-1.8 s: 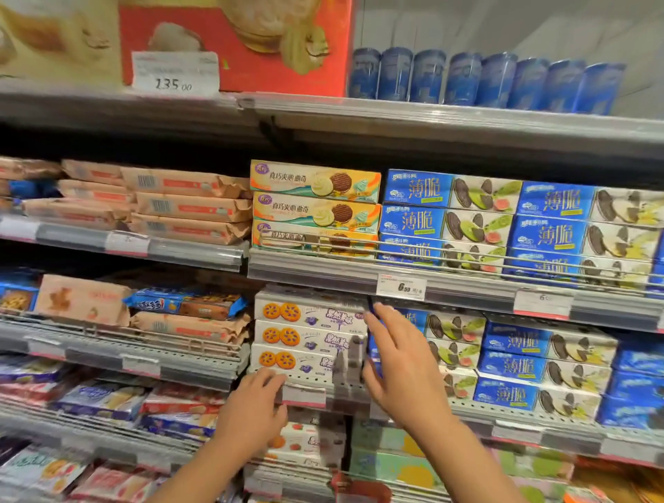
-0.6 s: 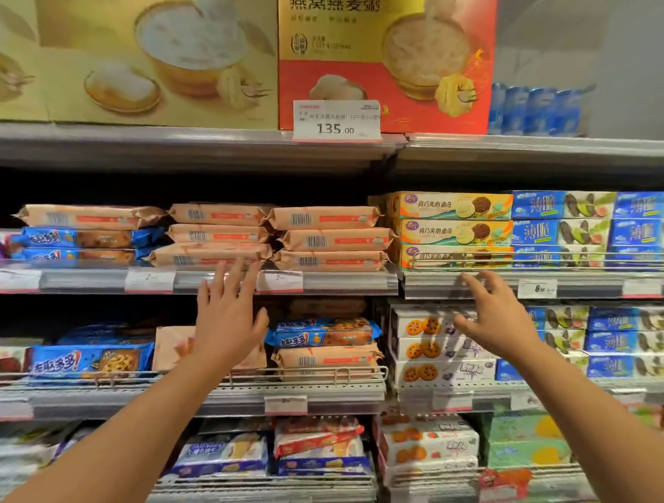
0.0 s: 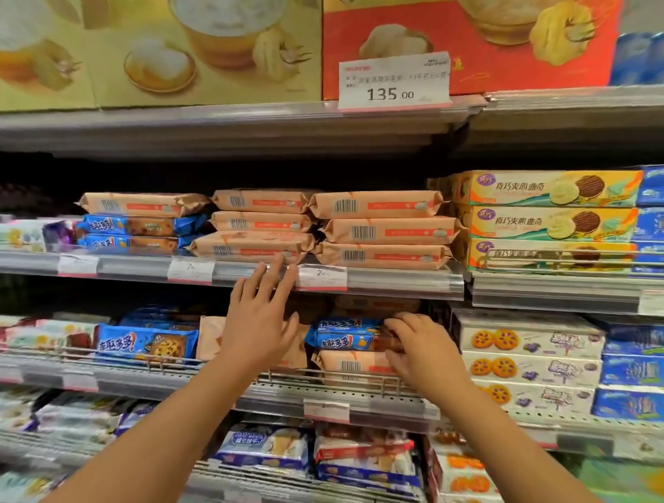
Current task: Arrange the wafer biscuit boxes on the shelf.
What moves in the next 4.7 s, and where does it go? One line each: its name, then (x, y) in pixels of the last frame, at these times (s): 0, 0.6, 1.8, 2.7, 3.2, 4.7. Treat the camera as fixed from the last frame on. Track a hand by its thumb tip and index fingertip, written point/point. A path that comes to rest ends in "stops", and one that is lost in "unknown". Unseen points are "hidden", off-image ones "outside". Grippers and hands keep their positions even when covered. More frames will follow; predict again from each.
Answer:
blue Chips Ahoy cookie pack: (353, 336) (350, 326) (215, 267) (143, 195) (142, 205) (156, 202)
peach-colored biscuit cone pack: (143, 203) (143, 203) (171, 206) (47, 154) (11, 184) (375, 348)
left hand: (296, 312)/(290, 266) (282, 304)/(285, 271) (149, 228)/(158, 196) (4, 180)/outside outside (290, 349)/(298, 328)
right hand: (387, 354)/(387, 324) (388, 336)/(388, 320) (225, 280)/(222, 257) (148, 193)/(152, 180) (136, 211)/(143, 193) (406, 373)/(426, 351)

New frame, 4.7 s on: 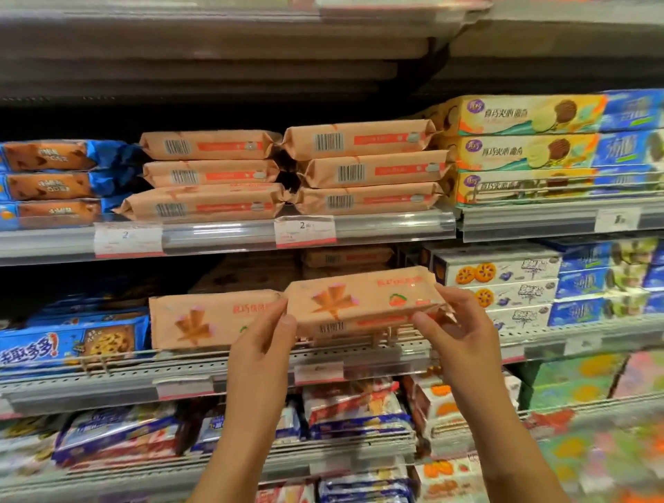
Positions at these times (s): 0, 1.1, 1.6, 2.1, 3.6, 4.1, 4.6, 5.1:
peach-colored biscuit cone pack: (363, 301) (359, 287) (366, 287) stops
red wafer biscuit pack: (351, 399) (351, 399) (351, 399) (347, 398) (206, 470) (154, 445) (119, 426) (124, 422)
blue wafer biscuit pack: (116, 430) (116, 430) (116, 430) (116, 430) (104, 426) outside outside (63, 490)
left hand: (290, 314)/(290, 290) (311, 320)/(296, 292) (253, 406)/(236, 368) (248, 412)/(234, 367) (88, 441)/(93, 454) outside outside outside
right hand: (414, 318)/(431, 293) (418, 314)/(428, 284) (367, 414)/(374, 425) (359, 400)/(350, 417) (222, 478)/outside (163, 458)/(150, 478) (118, 438)/(109, 447) (134, 485)/(147, 466)

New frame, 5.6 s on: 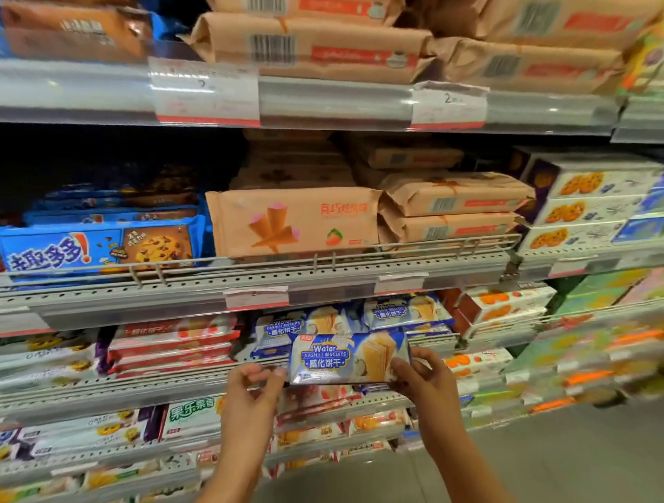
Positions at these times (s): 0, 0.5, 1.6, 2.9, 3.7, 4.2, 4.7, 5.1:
blue wafer biscuit pack: (348, 357) (415, 313) (413, 306) (395, 306) (395, 306) (395, 306) (395, 306) hidden
left hand: (281, 370)/(268, 372) (383, 320)/(364, 308) (388, 316)/(362, 300) (15, 382)/outside outside outside outside outside
right hand: (394, 364)/(403, 356) (449, 313)/(448, 319) (454, 322)/(450, 314) (308, 317)/(306, 268) (207, 333)/(201, 286) (105, 330)/(107, 271) outside outside

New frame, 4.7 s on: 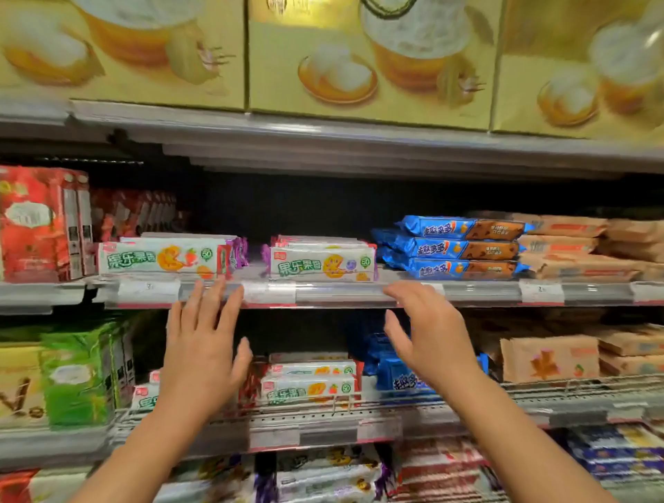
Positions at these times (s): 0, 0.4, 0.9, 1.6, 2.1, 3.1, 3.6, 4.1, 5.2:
white and purple blueberry biscuit pack: (322, 262) (311, 262) (319, 262) (304, 223) (207, 250) (150, 258) stops
white and red strawberry biscuit pack: (164, 258) (164, 258) (164, 258) (175, 256) (99, 166) (295, 246) (347, 239) (323, 256) (327, 260)
left hand: (242, 340)/(231, 292) (242, 345)/(233, 299) (244, 336)/(237, 297) (176, 250)/(175, 249) (65, 159)/(70, 157) (287, 236)/(285, 229) (286, 238)/(271, 220) (276, 251)/(269, 234) (147, 324)/(149, 291)
right hand: (388, 316)/(386, 291) (339, 262)/(342, 234) (338, 263)/(344, 257) (329, 230)/(335, 225) (222, 238)/(229, 234) (316, 240)/(326, 217) (392, 237)/(402, 227) (357, 249)/(368, 237) (217, 339)/(208, 295)

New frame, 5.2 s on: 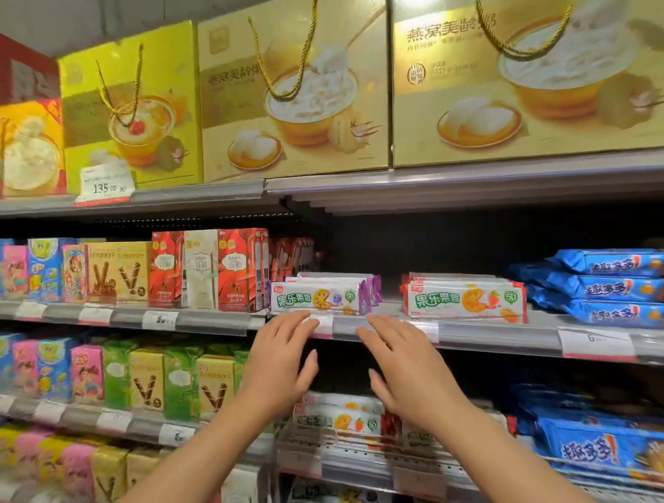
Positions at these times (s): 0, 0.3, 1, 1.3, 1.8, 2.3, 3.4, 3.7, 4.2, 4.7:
white Pejoy biscuit box: (200, 269) (200, 269) (200, 269) (200, 269) (200, 269) (196, 269) (171, 273) (182, 257) (203, 269) (204, 269)
left hand: (314, 352)/(314, 324) (218, 351)/(220, 320) (139, 343)/(141, 315) (141, 343)/(143, 314) (135, 343)/(142, 314) (135, 347)/(143, 319) (135, 341)/(144, 313) (136, 342)/(145, 314) (137, 341)/(145, 321) (163, 325)/(168, 312)
right hand: (371, 372)/(361, 331) (322, 381)/(321, 333) (295, 373)/(308, 320) (267, 341)/(283, 311) (180, 247)/(196, 218) (185, 247)/(196, 229) (162, 246)/(163, 227) (176, 234)/(177, 215) (194, 250)/(205, 223) (271, 225)/(280, 226)

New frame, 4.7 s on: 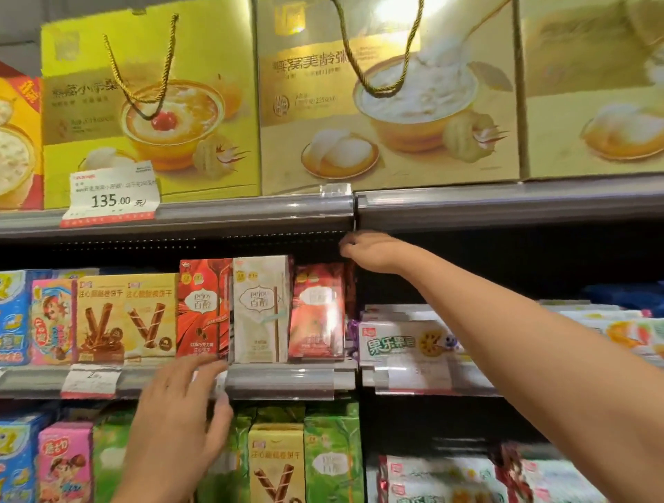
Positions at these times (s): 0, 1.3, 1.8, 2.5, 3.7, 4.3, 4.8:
white Pejoy biscuit box: (260, 309) (260, 309) (260, 309) (260, 309) (263, 344) outside outside
left hand: (223, 398)/(218, 375) (341, 397)/(329, 341) (334, 400)/(328, 348) (223, 415)/(222, 378) (213, 428)/(216, 383) outside outside
right hand: (340, 249)/(342, 249) (325, 300)/(326, 250) (321, 288)/(339, 240) (305, 269)/(305, 243) (278, 300)/(279, 281) outside outside

